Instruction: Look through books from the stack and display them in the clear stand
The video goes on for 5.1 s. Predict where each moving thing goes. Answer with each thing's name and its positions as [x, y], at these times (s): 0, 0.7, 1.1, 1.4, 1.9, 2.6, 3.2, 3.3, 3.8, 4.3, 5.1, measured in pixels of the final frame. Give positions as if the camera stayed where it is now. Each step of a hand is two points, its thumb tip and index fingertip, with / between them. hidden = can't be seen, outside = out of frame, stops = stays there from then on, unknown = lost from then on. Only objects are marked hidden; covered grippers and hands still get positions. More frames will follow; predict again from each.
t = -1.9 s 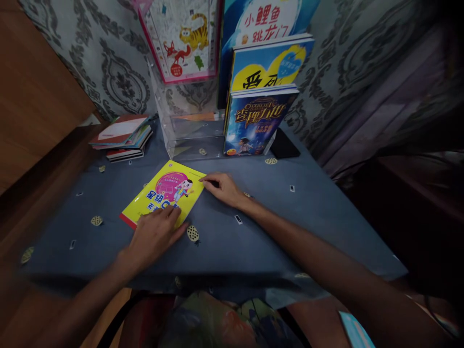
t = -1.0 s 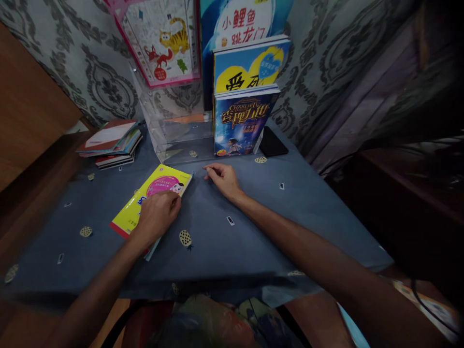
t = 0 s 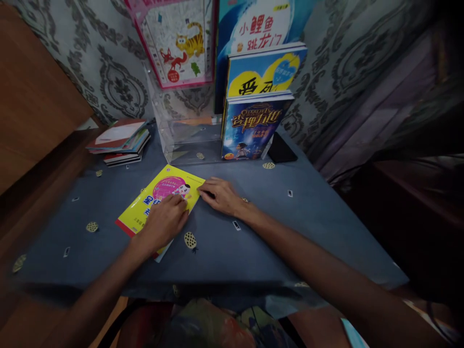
yellow math workbook: [162, 201] [164, 199] [167, 195] [167, 196] [165, 195] [167, 196] [168, 197] [169, 198] [168, 198] [165, 200] [164, 187]
left hand: [185, 210]/[186, 211] [165, 227]/[179, 212] [181, 230]/[189, 212] [184, 236]/[188, 226] [179, 230]/[187, 222] [182, 233]/[187, 225] [187, 193]/[192, 184] [189, 185]/[194, 176] [181, 189]/[184, 177] [150, 187]/[149, 176] [139, 178]/[142, 169]
right hand: [200, 192]/[196, 196] [193, 184]/[189, 181] [190, 182]/[187, 174] [191, 183]/[188, 173] [191, 207]/[184, 193] [190, 214]/[186, 194] [188, 239]/[185, 189] [188, 237]/[184, 191] [188, 240]/[185, 197] [188, 243]/[185, 196] [190, 205]/[184, 202]

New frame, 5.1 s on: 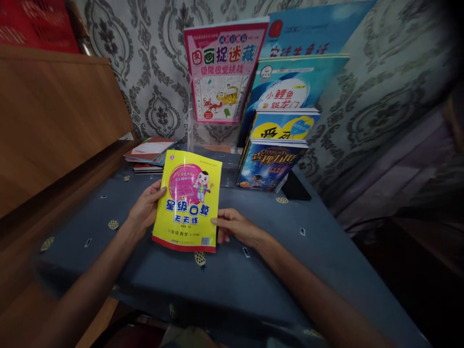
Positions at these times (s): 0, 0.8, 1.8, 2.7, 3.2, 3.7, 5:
yellow math workbook: [188, 200] [204, 218] [204, 224] stops
left hand: [171, 189]/[173, 182] [177, 213]/[185, 209] [175, 225]/[186, 223] [185, 210]/[191, 199] [164, 258]/[179, 250] [223, 209]/[228, 200] [189, 244]/[198, 232]
right hand: [208, 220]/[200, 217] [230, 211]/[222, 202] [203, 203]/[205, 192] [222, 209]/[224, 195] [220, 210]/[222, 195] [233, 195]/[227, 187] [155, 248]/[164, 221]

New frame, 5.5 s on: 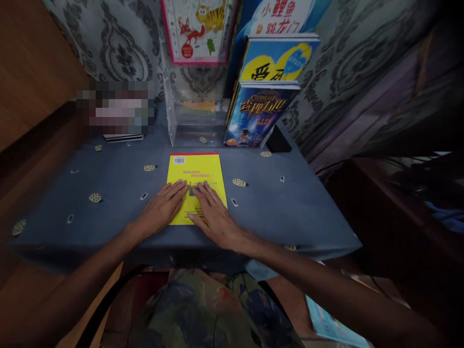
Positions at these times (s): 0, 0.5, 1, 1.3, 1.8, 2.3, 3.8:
yellow math workbook: [196, 186] [199, 197] [203, 225] [206, 222] [209, 205] [210, 189] outside
left hand: [182, 202]/[190, 188] [183, 214]/[189, 198] [156, 239]/[184, 230] [171, 224]/[190, 214] unknown
right hand: [188, 215]/[189, 189] [212, 244]/[211, 205] [239, 243]/[224, 236] [229, 196]/[224, 210] unknown

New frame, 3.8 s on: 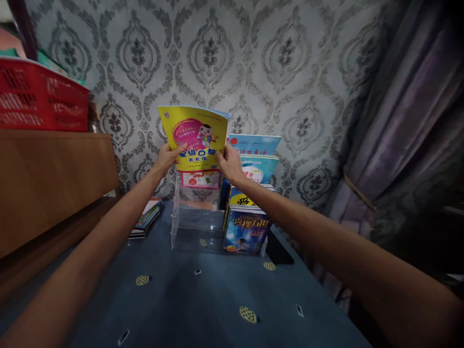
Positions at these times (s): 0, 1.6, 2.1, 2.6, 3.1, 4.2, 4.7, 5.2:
yellow math workbook: [196, 141] [201, 158] stops
orange-bordered picture puzzle book: [147, 207] [147, 207] [147, 207] [147, 207] [147, 207] [127, 214] [129, 213] [123, 233]
left hand: [188, 143]/[185, 147] [191, 159]/[189, 160] [189, 154]/[189, 160] [188, 155]/[186, 157] [161, 181]/[163, 180] [131, 223]/[134, 222] [134, 222]/[136, 218] [106, 262]/[121, 246]
right hand: [217, 153]/[211, 147] [220, 134]/[216, 135] [226, 133]/[220, 136] [225, 131]/[218, 124] outside [180, 314]/[168, 305] stops

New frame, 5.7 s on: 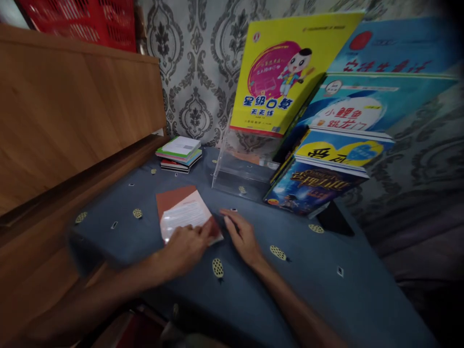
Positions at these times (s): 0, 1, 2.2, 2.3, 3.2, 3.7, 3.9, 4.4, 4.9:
orange-bordered picture puzzle book: [186, 217] [201, 228] [225, 238] [223, 238] [226, 243] [224, 245] [226, 240] [223, 233] [224, 233]
left hand: [207, 239]/[210, 232] [192, 200]/[196, 193] [204, 212]/[203, 210] [204, 212]/[203, 209] [214, 245]/[220, 225] [218, 270]/[224, 253] [217, 263]/[222, 253] [212, 257]/[219, 255] [217, 258]/[222, 252]
right hand: [226, 218]/[217, 212] [193, 269]/[190, 243] [240, 242]/[244, 221] [242, 241]/[243, 221] [247, 238]/[244, 222] [247, 240]/[243, 223] [245, 242]/[241, 232] [199, 241]/[191, 231] [209, 221]/[206, 205]

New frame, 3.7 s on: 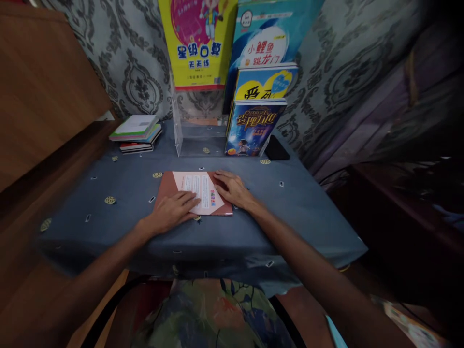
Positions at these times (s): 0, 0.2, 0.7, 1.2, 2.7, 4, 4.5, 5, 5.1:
orange-bordered picture puzzle book: [194, 192] [195, 188] [191, 184] [194, 185] [200, 192] [191, 179] stops
left hand: [196, 214]/[199, 201] [195, 209]/[198, 202] [190, 207]/[196, 205] [193, 206]/[197, 201] [171, 178]/[174, 177] [173, 167]/[179, 159] unknown
right hand: [216, 185]/[211, 175] [214, 186]/[210, 182] [172, 196]/[166, 194] [182, 182]/[176, 171] [218, 176]/[218, 167] [212, 173]/[209, 167] stops

